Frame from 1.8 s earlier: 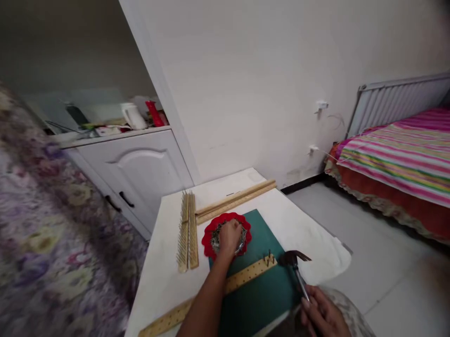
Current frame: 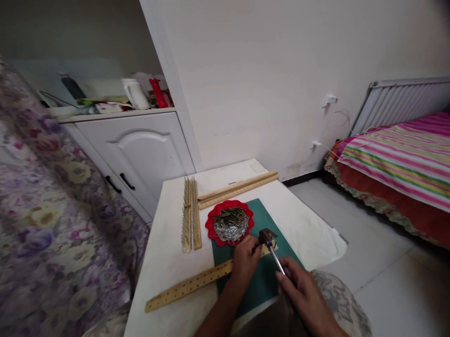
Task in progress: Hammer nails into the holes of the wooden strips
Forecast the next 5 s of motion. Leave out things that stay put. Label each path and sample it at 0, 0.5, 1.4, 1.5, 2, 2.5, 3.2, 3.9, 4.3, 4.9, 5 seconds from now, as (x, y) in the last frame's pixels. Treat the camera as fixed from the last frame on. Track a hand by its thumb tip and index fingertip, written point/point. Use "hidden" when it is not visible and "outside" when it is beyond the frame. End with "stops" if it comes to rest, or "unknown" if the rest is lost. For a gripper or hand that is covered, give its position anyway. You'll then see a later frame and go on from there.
claw hammer: (275, 256) (301, 257) (300, 260) (301, 261) (303, 262) (301, 262) (302, 261) (280, 261) (278, 262) (304, 257) (303, 257)
metal nail: hidden hidden hidden (235, 220) (258, 246) (260, 246) (264, 248) stops
left hand: (259, 247)/(261, 252) (255, 245)/(258, 246) (232, 211)/(236, 212) (236, 223)/(239, 223) (256, 254)/(261, 258) (258, 253)/(261, 257) (262, 251)/(266, 248) (263, 251)/(266, 257) (263, 252)/(266, 257) (242, 236)/(246, 237) (236, 227)/(239, 227)
right hand: (277, 272)/(271, 266) (302, 274)/(299, 270) (303, 276)/(298, 273) (303, 276)/(298, 273) (304, 277)/(300, 275) (303, 277)/(300, 274) (303, 277)/(300, 272) (284, 278)/(278, 273) (284, 280)/(278, 275) (306, 274)/(302, 271) (306, 275)/(301, 271)

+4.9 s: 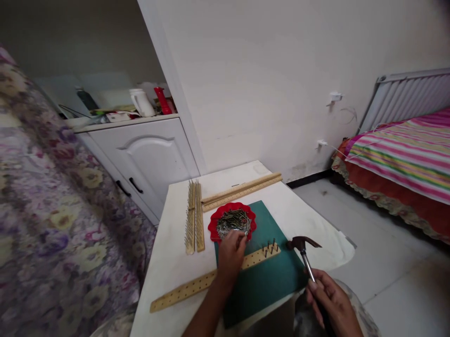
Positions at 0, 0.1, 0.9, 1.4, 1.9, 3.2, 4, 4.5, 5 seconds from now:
claw hammer: (307, 261) (305, 261) (304, 261) (307, 264) (306, 263) (270, 263) (306, 264) stops
left hand: (244, 239)/(247, 240) (238, 229)/(241, 229) (233, 211)/(234, 216) (248, 243)/(251, 245) (251, 253)/(254, 258) (258, 251)/(258, 257) (228, 225)/(231, 221) (226, 220)/(229, 220) (245, 253)/(248, 252)
right hand: (309, 279)/(305, 276) (308, 279)/(304, 275) (306, 278)/(302, 276) (307, 279)/(303, 275) (308, 279)/(304, 275) (273, 281)/(267, 272) (310, 284)/(306, 278) stops

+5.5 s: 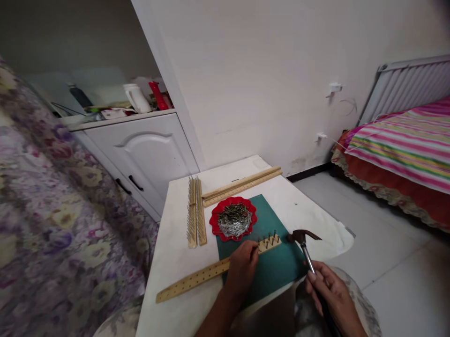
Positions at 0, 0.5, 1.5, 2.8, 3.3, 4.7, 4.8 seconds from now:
claw hammer: (307, 255) (307, 254) (277, 261) (303, 255) (304, 254) (296, 256) (292, 257)
metal nail: hidden hidden hidden hidden (220, 215) (253, 244) (253, 244)
left hand: (255, 251)/(260, 250) (258, 250)/(263, 251) (259, 251)/(263, 256) (223, 211)/(226, 211) (218, 217)/(222, 216) (253, 246)/(255, 249) (253, 246)/(255, 249)
right hand: (309, 270)/(305, 265) (309, 272)/(305, 266) (280, 278)/(277, 275) (306, 271)/(302, 267) (305, 271)/(302, 266) (297, 274)/(294, 268) (294, 274)/(291, 268)

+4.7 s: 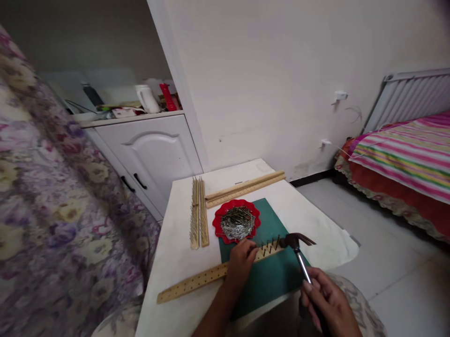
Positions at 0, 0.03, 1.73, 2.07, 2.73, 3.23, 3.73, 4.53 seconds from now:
claw hammer: (301, 261) (297, 262) hidden hidden (315, 261) (319, 263) (319, 263) (289, 258)
wooden strip with drilled holes: (224, 270) (224, 270) (234, 264) stops
metal nail: hidden hidden hidden hidden (228, 223) (261, 251) (264, 247) (266, 245)
left hand: (256, 249)/(258, 252) (256, 249)/(258, 253) (251, 255)/(257, 248) (227, 217)/(231, 216) (226, 224)/(230, 223) (257, 250)/(263, 250) (259, 248)/(264, 253) (266, 247)/(268, 252)

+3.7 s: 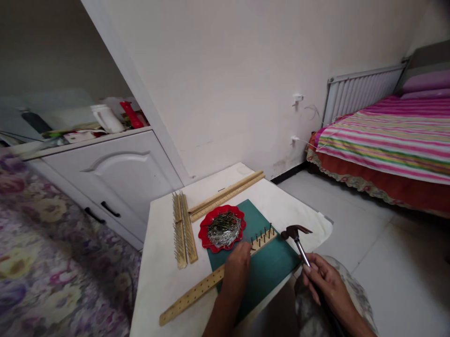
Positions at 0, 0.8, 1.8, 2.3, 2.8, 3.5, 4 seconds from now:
claw hammer: (300, 249) (273, 252) (297, 250) stops
left hand: (247, 251)/(253, 254) (253, 247)/(256, 251) (240, 254)/(244, 254) (217, 225)/(220, 223) (216, 224)/(219, 225) (242, 246)/(246, 248) (243, 245)/(247, 245)
right hand: (304, 265)/(299, 259) (275, 267)/(273, 266) (299, 265)/(296, 263) stops

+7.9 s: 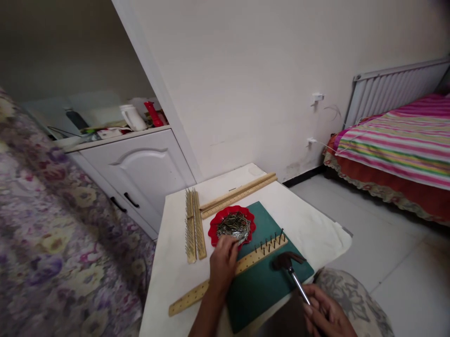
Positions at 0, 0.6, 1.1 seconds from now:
metal nail: (241, 242) (254, 260) (258, 258)
left hand: (236, 243)/(239, 242) (249, 263)/(254, 267) (255, 259)/(259, 263)

